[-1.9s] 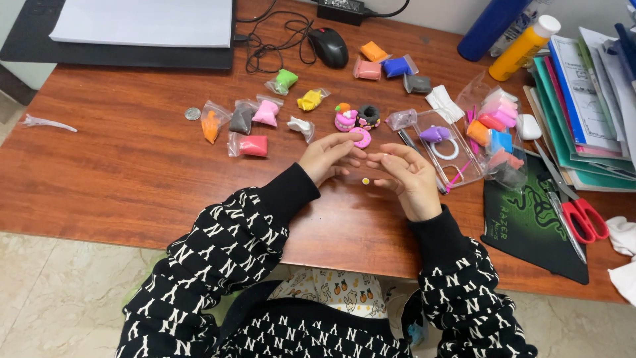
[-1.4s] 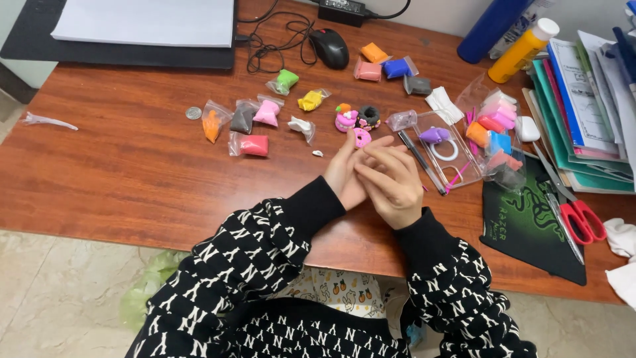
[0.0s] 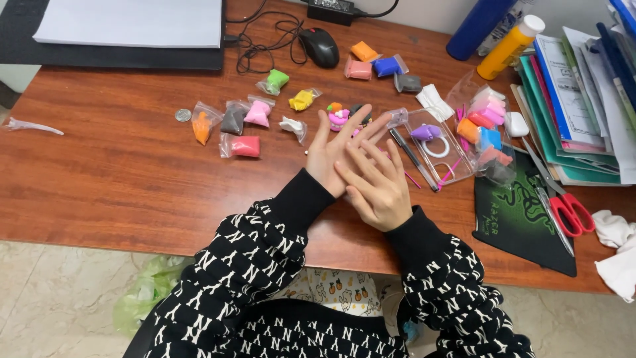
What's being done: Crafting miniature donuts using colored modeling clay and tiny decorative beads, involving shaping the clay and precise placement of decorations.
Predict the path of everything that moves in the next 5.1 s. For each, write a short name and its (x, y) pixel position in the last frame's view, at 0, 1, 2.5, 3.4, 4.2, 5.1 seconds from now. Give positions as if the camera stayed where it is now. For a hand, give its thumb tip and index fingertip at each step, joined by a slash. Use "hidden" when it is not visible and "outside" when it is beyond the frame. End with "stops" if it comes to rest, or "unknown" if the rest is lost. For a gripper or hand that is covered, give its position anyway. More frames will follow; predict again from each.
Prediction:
small white clay lump: (306, 152) (306, 152) hidden hidden (311, 153) (354, 161)
left hand: (318, 109)/(370, 103) (324, 112)/(374, 110) (299, 104)/(335, 108) (298, 103)/(333, 107) (307, 161)/(308, 150) (354, 161)/(353, 156)
right hand: (345, 187)/(336, 162) (347, 184)/(341, 160) (389, 151)/(382, 150) (388, 150)/(379, 153) (380, 157)/(374, 150) (371, 160)/(371, 151)

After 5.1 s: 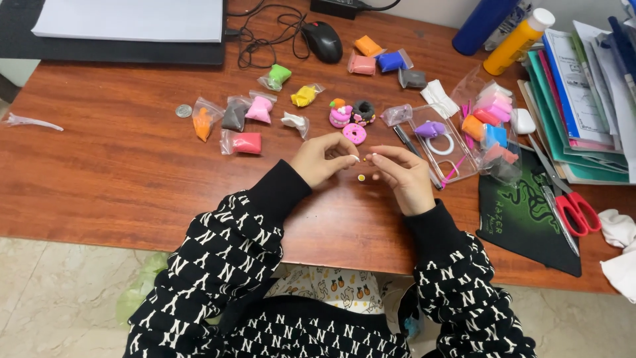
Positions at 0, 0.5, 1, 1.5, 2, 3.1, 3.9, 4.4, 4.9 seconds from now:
small white clay lump: (356, 158) (361, 160) (361, 163) (360, 162) (343, 151) hidden hidden hidden hidden
left hand: (356, 159)/(356, 154) (358, 161)/(359, 155) (357, 165)/(358, 160) (357, 163)/(359, 157) (342, 151)/(342, 149) (326, 138)/(323, 115) (365, 161)/(365, 156) stops
right hand: (373, 158)/(373, 148) (363, 164)/(364, 150) (360, 163)/(359, 156) (364, 163)/(363, 158) (381, 153)/(382, 145) (380, 153)/(377, 145) (360, 162)/(356, 149) (365, 161)/(360, 145) (367, 160)/(362, 145)

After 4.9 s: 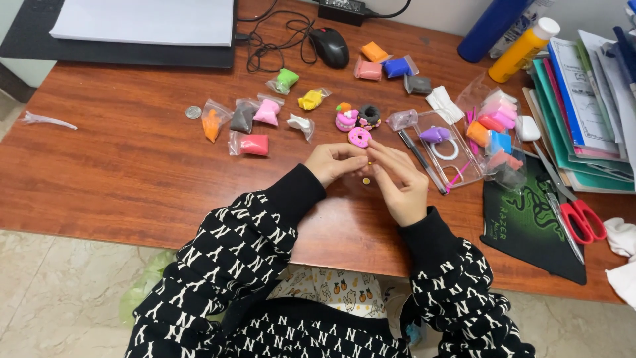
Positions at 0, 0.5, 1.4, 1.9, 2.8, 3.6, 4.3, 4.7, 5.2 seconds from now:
left hand: (368, 160)/(370, 155) (371, 164)/(370, 155) (366, 164)/(373, 148) (363, 163)/(371, 148) (353, 143)/(361, 134) (351, 140)/(361, 133) (346, 132)/(367, 129) (344, 130)/(365, 126) (342, 127)/(364, 123)
right hand: (374, 163)/(368, 148) (374, 162)/(368, 147) (366, 166)/(366, 153) (367, 163)/(365, 154) (390, 156)/(389, 146) (394, 147)/(385, 149) (389, 139)/(385, 134) (391, 138)/(385, 137) (393, 137)/(389, 138)

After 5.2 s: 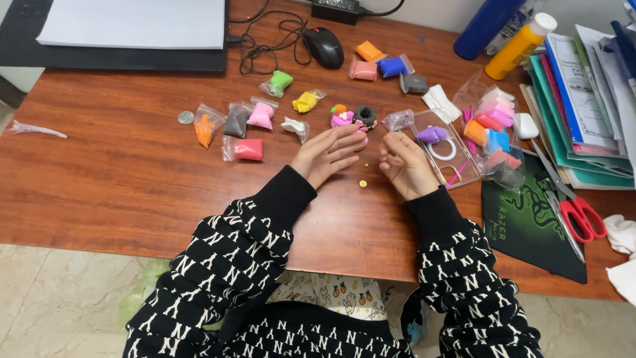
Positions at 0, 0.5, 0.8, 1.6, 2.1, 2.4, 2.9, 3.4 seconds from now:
right hand: (388, 138)/(385, 139) (391, 135)/(381, 140) (381, 145)/(378, 139) (382, 141)/(373, 142) (383, 140)/(372, 139) (378, 147)/(374, 140) stops

